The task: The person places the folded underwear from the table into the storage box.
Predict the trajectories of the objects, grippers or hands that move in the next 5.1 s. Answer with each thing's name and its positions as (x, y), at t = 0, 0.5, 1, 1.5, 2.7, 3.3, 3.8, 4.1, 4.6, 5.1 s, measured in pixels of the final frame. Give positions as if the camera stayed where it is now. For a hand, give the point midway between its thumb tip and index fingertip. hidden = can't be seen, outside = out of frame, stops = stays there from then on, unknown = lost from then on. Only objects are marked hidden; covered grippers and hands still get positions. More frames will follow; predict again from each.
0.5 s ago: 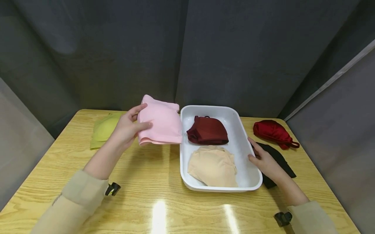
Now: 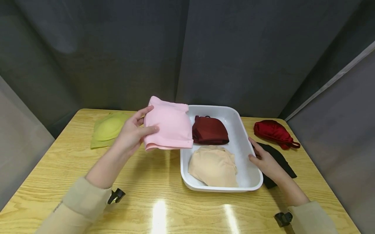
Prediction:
folded pink bra: (168, 125) (182, 131) (196, 139) (206, 146) (216, 158) (215, 161) stops
left hand: (163, 118) (175, 123) (189, 132) (199, 138) (214, 150) (214, 153) stops

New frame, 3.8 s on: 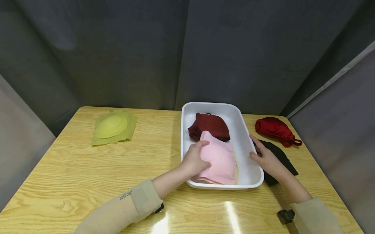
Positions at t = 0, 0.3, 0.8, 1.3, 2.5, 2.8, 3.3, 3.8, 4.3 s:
left hand: (214, 153) (214, 154) (215, 154) (214, 152) (198, 143) (191, 141) (181, 138) (167, 130) (151, 122)

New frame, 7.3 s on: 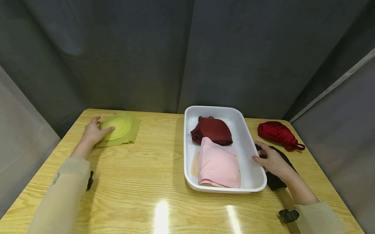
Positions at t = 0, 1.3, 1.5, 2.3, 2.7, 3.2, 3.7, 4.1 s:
left hand: (115, 120) (118, 122) (117, 120) (119, 119) (120, 118) (118, 116) (118, 112) unknown

